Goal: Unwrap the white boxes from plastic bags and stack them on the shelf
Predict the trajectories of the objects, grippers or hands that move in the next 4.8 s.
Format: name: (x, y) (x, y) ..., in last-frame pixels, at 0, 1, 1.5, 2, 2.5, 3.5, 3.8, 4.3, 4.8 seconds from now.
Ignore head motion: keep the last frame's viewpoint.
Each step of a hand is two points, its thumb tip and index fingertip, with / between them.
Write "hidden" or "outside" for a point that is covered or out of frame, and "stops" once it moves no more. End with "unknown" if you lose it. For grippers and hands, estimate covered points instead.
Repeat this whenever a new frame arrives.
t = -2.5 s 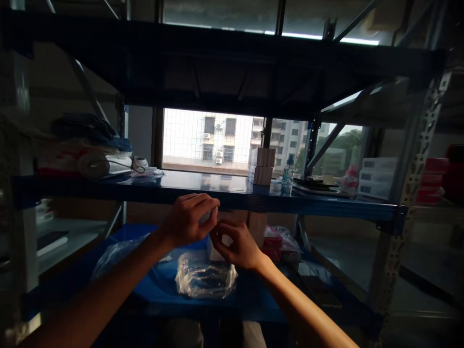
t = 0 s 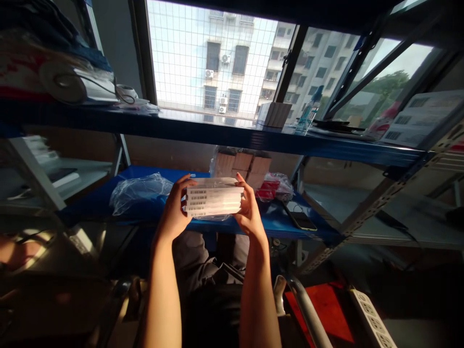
bundle of white medicine boxes: (214, 197) (217, 195) (214, 194) (214, 196) (213, 200) (217, 202) (217, 205) (221, 214) (222, 213)
clear plastic bag: (214, 217) (214, 217) (214, 217) (214, 217) (215, 208) (223, 199) hidden (245, 211) (252, 214)
left hand: (198, 208)/(196, 186) (203, 192)/(198, 185) (200, 189)/(198, 190) (209, 201)/(200, 189) (193, 203)/(194, 199) (180, 195)/(179, 198) (204, 192)/(207, 188) (222, 200)/(223, 209) (222, 194)/(220, 201)
right hand: (229, 213)/(236, 185) (237, 199)/(238, 181) (233, 193)/(231, 184) (222, 203)/(228, 190) (230, 208)/(229, 202) (245, 195)/(243, 190) (237, 199)/(233, 194) (226, 200)/(223, 192) (225, 197)/(226, 203)

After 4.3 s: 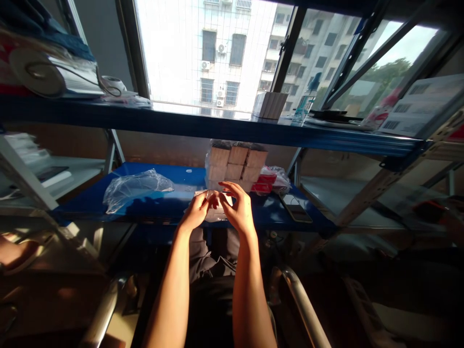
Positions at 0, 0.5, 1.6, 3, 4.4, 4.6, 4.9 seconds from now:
bundle of white medicine boxes: (215, 209) (216, 208) (211, 210) (209, 204) (200, 179) stops
clear plastic bag: (215, 207) (216, 207) (210, 208) (209, 202) (200, 173) stops
left hand: (216, 195)/(217, 203) (215, 188)/(214, 195) (207, 193)/(207, 195) (194, 194)/(194, 197) (198, 183)/(197, 175) unknown
right hand: (219, 194)/(216, 186) (218, 191)/(219, 198) (212, 192)/(212, 195) (214, 208)/(221, 200) (201, 190)/(202, 188) (196, 191)/(197, 190) (168, 196)/(165, 192)

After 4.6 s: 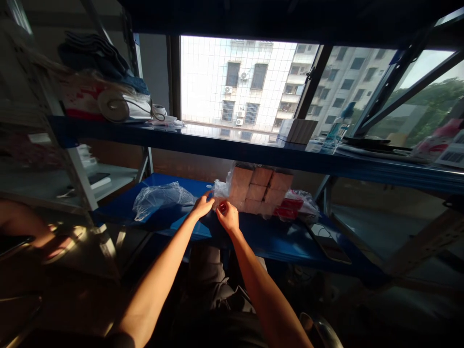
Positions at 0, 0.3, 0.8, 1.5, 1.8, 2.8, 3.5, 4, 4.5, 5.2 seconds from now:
clear plastic bag: (162, 199) (161, 199) (177, 208) (218, 201) (232, 218) (230, 228) (239, 230) (234, 227) (243, 226) (243, 226)
right hand: (217, 209)/(217, 207) (189, 210)/(186, 206) (199, 195)/(199, 197) (246, 197)/(243, 192) (254, 201)/(249, 193) (245, 247)/(228, 214) (241, 222)/(236, 210) (242, 232)/(244, 228) (243, 208)/(240, 208) (284, 123)/(281, 124)

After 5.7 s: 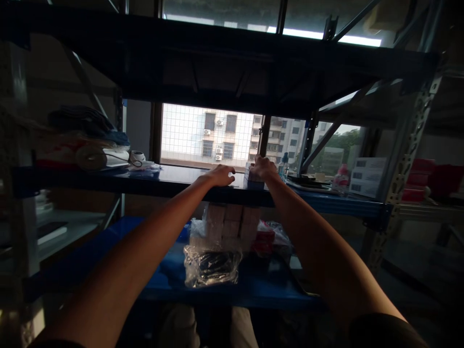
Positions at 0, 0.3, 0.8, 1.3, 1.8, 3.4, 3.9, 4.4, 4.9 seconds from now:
bundle of white medicine boxes: (256, 174) (253, 175) (235, 175) (210, 240) (206, 258) (211, 258) stops
clear plastic bag: (212, 266) (212, 266) (212, 266) (212, 266) (212, 266) (212, 266) (207, 269) (206, 266) (198, 271)
left hand: (233, 178)/(234, 174) (232, 179)/(234, 175) (223, 165)/(215, 170) (192, 238)/(190, 223) (192, 257)/(192, 242) (201, 259)/(202, 241) (190, 260)/(192, 259) unknown
right hand: (247, 167)/(255, 161) (242, 168)/(258, 159) (245, 176)/(254, 162) (230, 235)/(232, 222) (224, 252)/(223, 237) (225, 264)/(227, 252) (227, 254)/(227, 246) (229, 249)/(231, 235) (213, 264)/(216, 261)

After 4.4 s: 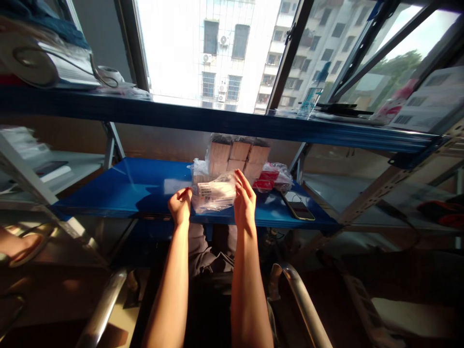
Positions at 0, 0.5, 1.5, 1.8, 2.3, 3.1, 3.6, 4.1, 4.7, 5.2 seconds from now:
bundle of white medicine boxes: (215, 193) (215, 193) (212, 194) (212, 196) (208, 186) (211, 199) (209, 207) (212, 206) (209, 211) (210, 210)
clear plastic bag: (214, 195) (204, 201) (201, 197) (204, 199) (205, 178) (207, 193) (205, 206) (210, 205) stops
right hand: (236, 183)/(237, 170) (219, 196)/(221, 193) (227, 184)/(230, 179) (225, 186)/(232, 168) (238, 161)/(241, 151) (221, 181)/(216, 179) (216, 186)/(212, 175) (214, 187)/(216, 190) (211, 196)/(213, 192) (211, 188)/(210, 190)

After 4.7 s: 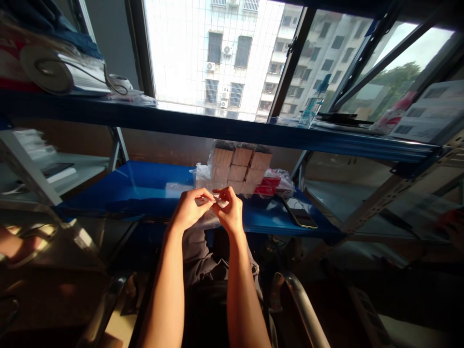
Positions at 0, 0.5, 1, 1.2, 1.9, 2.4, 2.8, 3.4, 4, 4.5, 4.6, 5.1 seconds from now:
bundle of white medicine boxes: (211, 217) (212, 216) (213, 210) (214, 208) (200, 205) (205, 197) (192, 177) (204, 166) (203, 170) stops
clear plastic bag: (212, 214) (212, 213) (213, 207) (214, 206) (199, 203) (206, 196) (191, 173) (205, 159) stops
left hand: (214, 201)/(214, 202) (210, 195)/(212, 199) (198, 194)/(195, 199) (195, 195)/(192, 199) (182, 191)/(179, 193) (199, 200)/(189, 188) (191, 174)/(186, 171) (202, 164)/(203, 163) (204, 188)/(204, 191) (203, 192)/(203, 197) (202, 191)/(203, 196) (208, 197)/(207, 199)
right hand: (214, 202)/(215, 197) (214, 194)/(212, 195) (230, 194)/(230, 199) (235, 194)/(236, 201) (205, 220)/(211, 192) (211, 199)/(218, 194) (192, 190)/(202, 174) (204, 176)/(202, 163) (211, 192)/(209, 193) (219, 192)/(218, 195) stops

